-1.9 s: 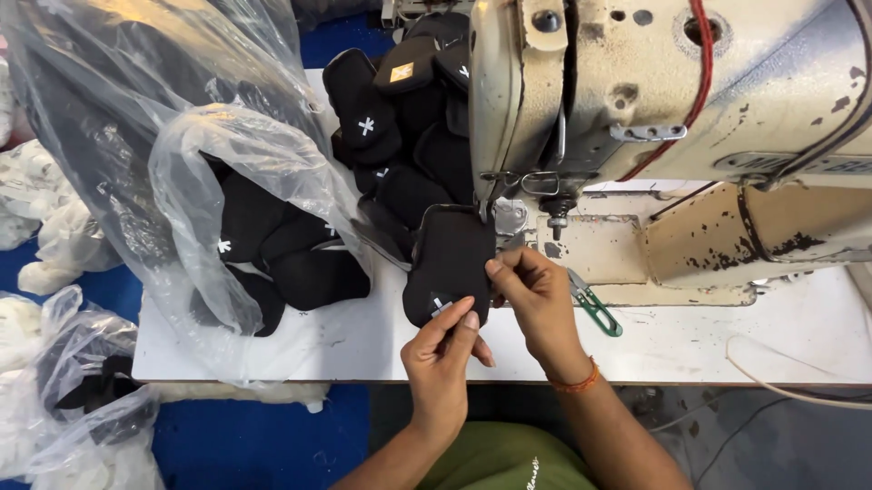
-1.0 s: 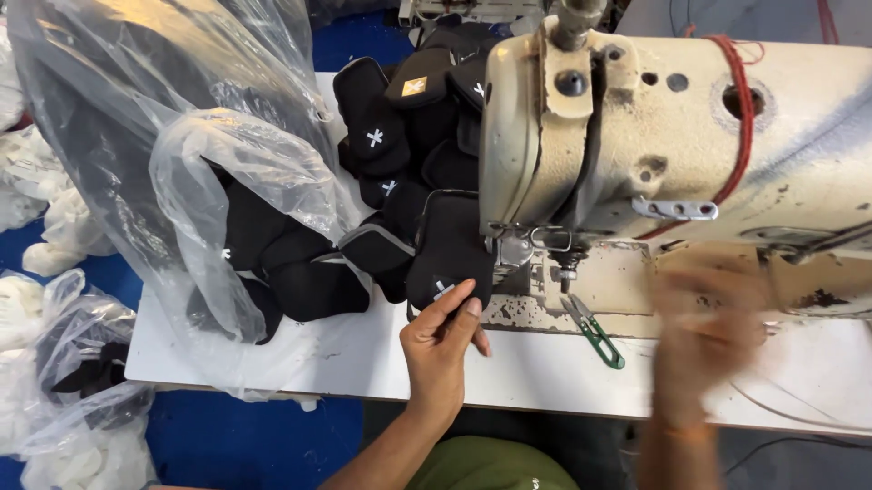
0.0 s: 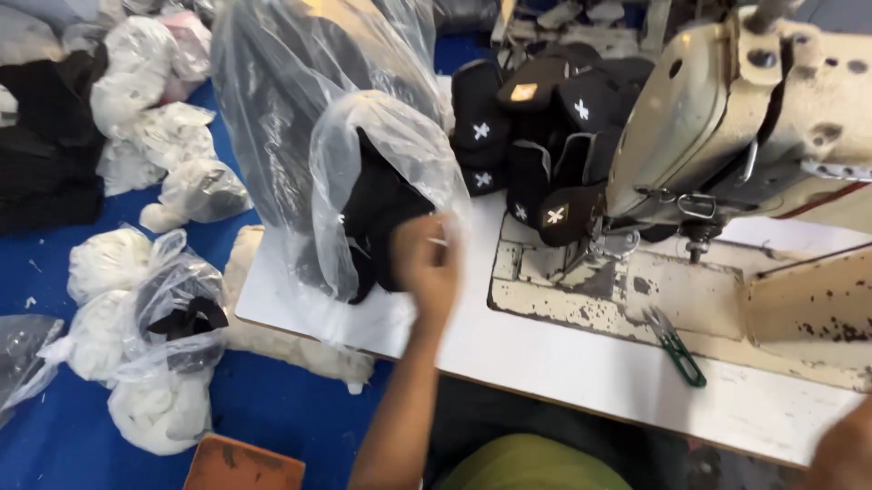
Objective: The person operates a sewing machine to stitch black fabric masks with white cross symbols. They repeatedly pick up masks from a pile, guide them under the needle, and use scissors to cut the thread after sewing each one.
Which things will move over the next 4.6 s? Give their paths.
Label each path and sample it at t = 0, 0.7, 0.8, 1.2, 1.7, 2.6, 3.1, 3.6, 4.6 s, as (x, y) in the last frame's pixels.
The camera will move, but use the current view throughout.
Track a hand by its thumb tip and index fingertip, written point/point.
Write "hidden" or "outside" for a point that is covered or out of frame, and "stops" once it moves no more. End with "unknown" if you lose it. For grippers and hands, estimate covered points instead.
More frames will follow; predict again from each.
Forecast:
black fabric mask with white cross: (406, 256) (527, 353) (544, 366) (557, 411) (600, 402) (626, 426) (658, 460) (596, 393) (555, 331)
left hand: (466, 233)/(453, 212) (547, 367)/(552, 325) (571, 388)/(579, 347) (566, 370)/(568, 358) (586, 368)/(599, 322) (640, 462)/(633, 456) outside (589, 369)/(588, 341) (552, 320)/(563, 312)

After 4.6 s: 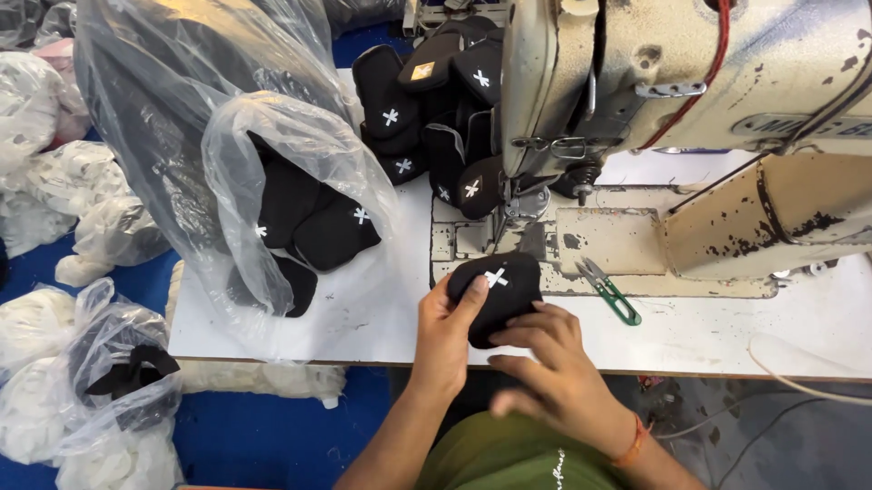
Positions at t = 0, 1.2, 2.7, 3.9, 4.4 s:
black fabric mask with white cross: (495, 295) (520, 341) (463, 230) (459, 213) (458, 213)
left hand: (480, 283)/(492, 274) (536, 330)/(529, 307) (486, 251)/(480, 238) (495, 248)/(486, 260) (491, 245)/(482, 256)
right hand: (503, 378)/(510, 346) (552, 332)/(550, 318) (512, 281)/(521, 266) (679, 244)/(693, 239) (792, 238)/(850, 231)

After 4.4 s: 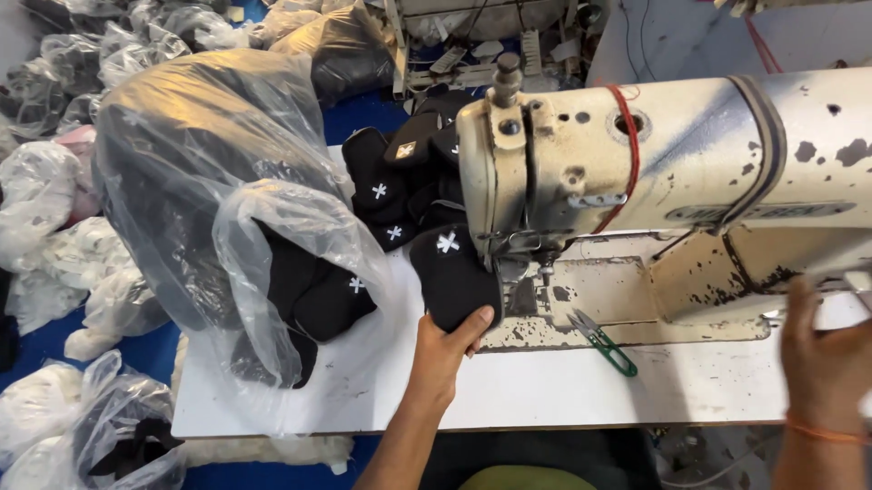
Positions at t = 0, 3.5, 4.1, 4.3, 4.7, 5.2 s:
black fabric mask with white cross: (456, 278) (464, 284) (457, 298) (455, 298) (455, 293) (450, 293)
left hand: (490, 311)/(482, 322) (482, 361)/(485, 372) (451, 326)/(463, 324) (457, 327)/(464, 333) (473, 337)/(471, 341) (479, 342)/(474, 349)
right hand: (794, 292)/(851, 284) (549, 455)/(544, 439) (489, 360)/(498, 351) (488, 357)/(498, 353) (487, 356)/(487, 351) (502, 341)/(494, 334)

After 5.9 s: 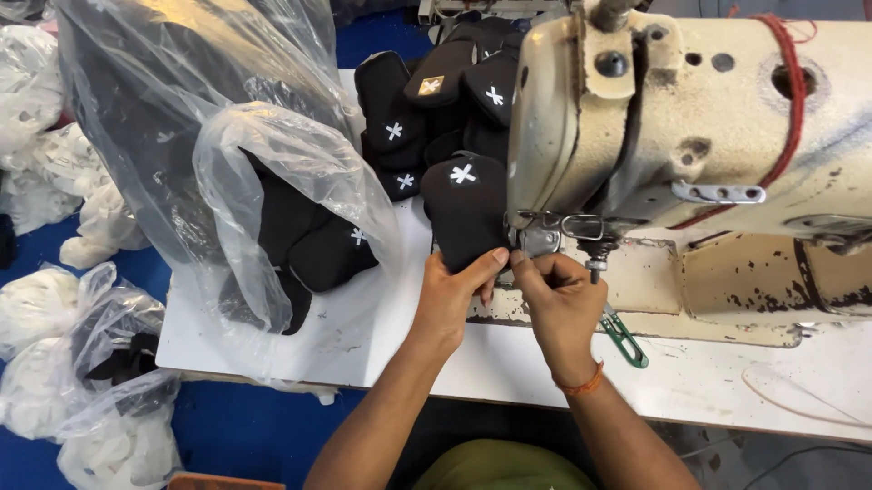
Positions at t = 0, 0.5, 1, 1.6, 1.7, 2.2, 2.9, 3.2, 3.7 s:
black fabric mask with white cross: (467, 212) (456, 203) (451, 232) (458, 243) (457, 246) (457, 249) (458, 247) (454, 247) (452, 244)
left hand: (503, 253)/(500, 264) (487, 223)/(491, 234) (493, 241)/(493, 233) (493, 247)/(490, 245) (493, 250)/(490, 248) (494, 253)/(494, 253) (501, 260)/(499, 259) (499, 258)/(497, 259) (494, 250)/(497, 257)
right hand: (521, 254)/(524, 282) (521, 291)/(530, 308) (535, 308)/(542, 319) (517, 283)/(526, 270) (515, 278)/(525, 268) (510, 283)/(500, 272) (511, 283)/(508, 269) (508, 282)/(505, 268) (506, 272)/(497, 274)

